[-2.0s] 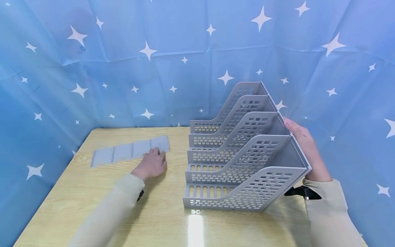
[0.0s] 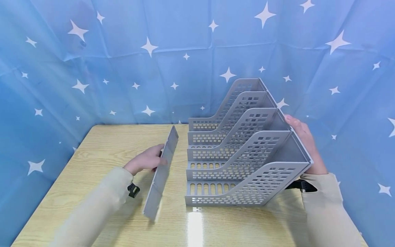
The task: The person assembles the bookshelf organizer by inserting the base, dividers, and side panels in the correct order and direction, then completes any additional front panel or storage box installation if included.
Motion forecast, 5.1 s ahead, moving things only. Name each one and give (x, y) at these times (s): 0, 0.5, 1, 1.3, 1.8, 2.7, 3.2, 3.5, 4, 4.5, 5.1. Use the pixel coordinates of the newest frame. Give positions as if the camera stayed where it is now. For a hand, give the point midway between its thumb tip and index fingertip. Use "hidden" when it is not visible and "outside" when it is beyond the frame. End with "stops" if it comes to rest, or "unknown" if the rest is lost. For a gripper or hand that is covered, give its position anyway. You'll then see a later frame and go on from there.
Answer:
long gray plastic front panel: (162, 170) (172, 151) (174, 149) (174, 149) (178, 147) (184, 149) (186, 149) (186, 151) (187, 155) (188, 160) (188, 161)
left hand: (173, 156) (180, 134) (182, 134) (183, 132) (189, 132) (192, 135) stops

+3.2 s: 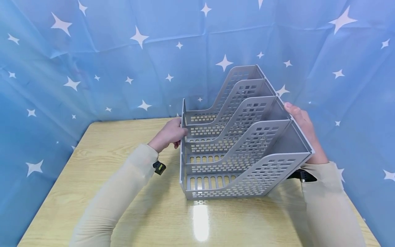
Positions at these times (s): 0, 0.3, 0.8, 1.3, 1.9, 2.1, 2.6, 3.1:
long gray plastic front panel: (183, 144) (183, 145) (185, 150) (186, 155) (186, 156) (186, 156) (181, 170) (183, 179)
gray slotted file organizer: (243, 141) (243, 141) (243, 141) (243, 141) (243, 141) (244, 141) (221, 140) (201, 139)
left hand: (193, 129) (193, 128) (192, 130) (194, 126) (191, 127) (192, 129) (176, 145) (174, 155)

